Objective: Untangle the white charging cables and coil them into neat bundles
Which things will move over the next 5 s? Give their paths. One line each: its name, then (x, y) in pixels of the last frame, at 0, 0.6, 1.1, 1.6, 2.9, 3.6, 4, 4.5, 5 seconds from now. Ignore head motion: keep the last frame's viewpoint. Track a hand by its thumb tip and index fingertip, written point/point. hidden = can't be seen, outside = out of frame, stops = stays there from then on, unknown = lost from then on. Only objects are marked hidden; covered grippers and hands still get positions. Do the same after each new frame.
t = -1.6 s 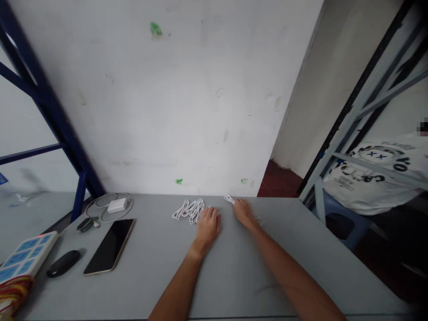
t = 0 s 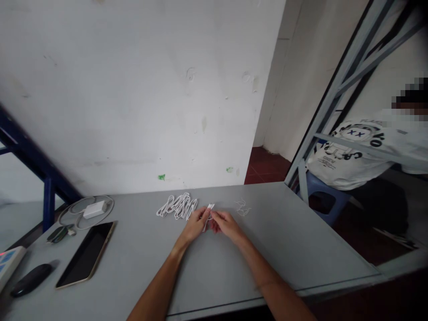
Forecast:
left hand: (211, 209)/(210, 220) (207, 206)/(206, 221) (213, 214)/(212, 214) (206, 208)/(206, 212) (209, 217)/(212, 219) (212, 221)/(219, 213) (216, 221)/(216, 224) (209, 210)/(207, 221) (212, 211)/(210, 217)
right hand: (212, 213)/(211, 223) (208, 223)/(205, 227) (211, 217)/(214, 224) stops

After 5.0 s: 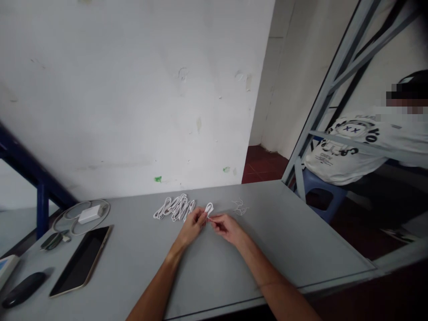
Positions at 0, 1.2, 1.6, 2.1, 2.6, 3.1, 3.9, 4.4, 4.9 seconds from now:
thin white twist tie: hidden hidden hidden (205, 217) (209, 214) (208, 216) (207, 215) (224, 210) (238, 205)
left hand: (209, 212)/(208, 219) (204, 222)/(209, 209) (203, 220)/(207, 216) (201, 214)/(205, 213) (204, 213)/(205, 212) (203, 212)/(205, 211) (205, 214)/(207, 212) (208, 226)/(214, 224) (199, 220)/(202, 219)
right hand: (211, 221)/(211, 220) (210, 218)/(208, 220) (211, 216)/(210, 218) (206, 221)/(203, 218) (209, 217)/(209, 222) (208, 219)/(210, 223) (209, 219)/(207, 222) (214, 215)/(213, 220) (240, 206)/(239, 209)

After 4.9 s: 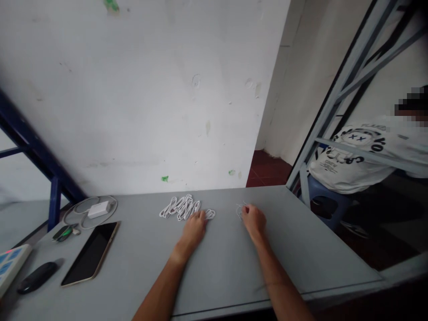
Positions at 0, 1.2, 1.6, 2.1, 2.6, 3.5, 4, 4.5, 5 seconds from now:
white charging cable: (209, 214) (195, 207) (194, 210) (194, 210) (194, 210) (217, 234) stops
left hand: (203, 220)/(207, 219) (205, 219)/(195, 205) (207, 256)/(208, 232) (207, 257)/(208, 232) (208, 256)/(207, 233) (216, 251)/(224, 239) (204, 259)/(198, 230) stops
right hand: (245, 209)/(243, 211) (226, 220)/(228, 207) (222, 251)/(221, 225) (222, 251)/(221, 226) (222, 251)/(220, 226) (222, 256)/(219, 229) (229, 258)/(231, 225) unknown

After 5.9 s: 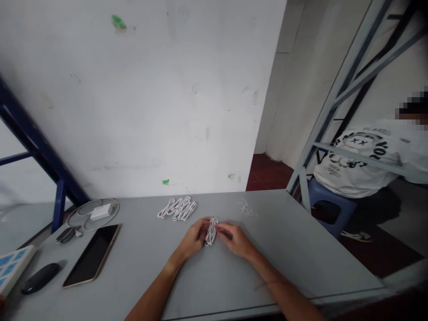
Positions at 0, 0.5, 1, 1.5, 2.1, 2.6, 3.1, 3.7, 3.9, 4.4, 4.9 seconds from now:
white charging cable: (211, 231) (214, 234) (219, 237) (219, 235) (214, 227) stops
left hand: (209, 232)/(214, 227) (208, 235)/(213, 227) (216, 237)/(214, 239) (219, 238)/(215, 238) (215, 231)/(209, 221) (216, 232)/(214, 230) unknown
right hand: (218, 235)/(213, 228) (219, 234)/(216, 232) (220, 235)/(221, 236) (219, 230)/(222, 229) (223, 224)/(222, 221) (230, 219)/(229, 216) (233, 218)/(232, 214) (230, 223)/(225, 219) (227, 225)/(222, 220) (225, 228)/(219, 224) (225, 229)/(219, 226)

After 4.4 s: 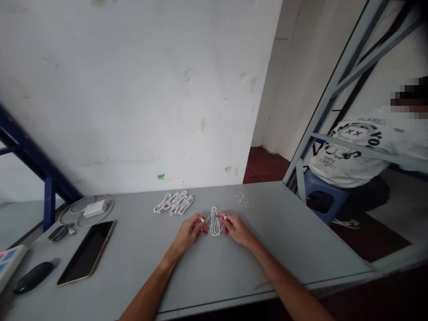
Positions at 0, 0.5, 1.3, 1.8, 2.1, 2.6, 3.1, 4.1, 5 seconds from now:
white charging cable: (214, 223) (214, 222) (217, 226) (213, 227) (213, 227) (211, 221) (212, 222) (208, 226) (204, 221)
left hand: (206, 222)/(204, 226) (206, 223)/(202, 227) (208, 227)/(202, 221) (204, 227)/(203, 229) (197, 224)/(196, 223) (207, 209)/(204, 215) (197, 206)/(194, 215) (204, 211)/(201, 217) (198, 206)/(196, 209)
right hand: (222, 221)/(216, 217) (222, 222)/(216, 219) (224, 217)/(223, 219) (216, 227)/(214, 221) (217, 222)/(217, 220) (213, 213)/(213, 219) (221, 210)/(218, 214) (213, 217)/(215, 219) (210, 232)/(205, 230)

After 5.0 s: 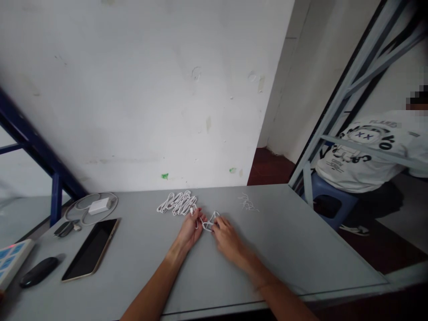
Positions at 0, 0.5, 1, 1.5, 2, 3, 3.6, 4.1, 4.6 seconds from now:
white charging cable: (208, 222) (217, 223) (216, 225) (214, 217) (214, 217) (210, 219) (210, 221) (216, 212) (216, 216)
left hand: (202, 207)/(200, 210) (204, 210)/(197, 212) (198, 221)/(193, 222) (174, 205)/(174, 214) (174, 208)/(169, 215) (189, 221)/(190, 220) (205, 211)/(205, 216) (216, 217)/(220, 212) (219, 223)/(215, 216)
right hand: (214, 234)/(209, 232) (238, 210)/(237, 216) (237, 215)/(239, 218) (252, 214)/(250, 214) (258, 214)/(257, 213) (224, 236)/(226, 237) (219, 215)/(222, 216) (212, 211)/(213, 211) (218, 210)/(219, 209)

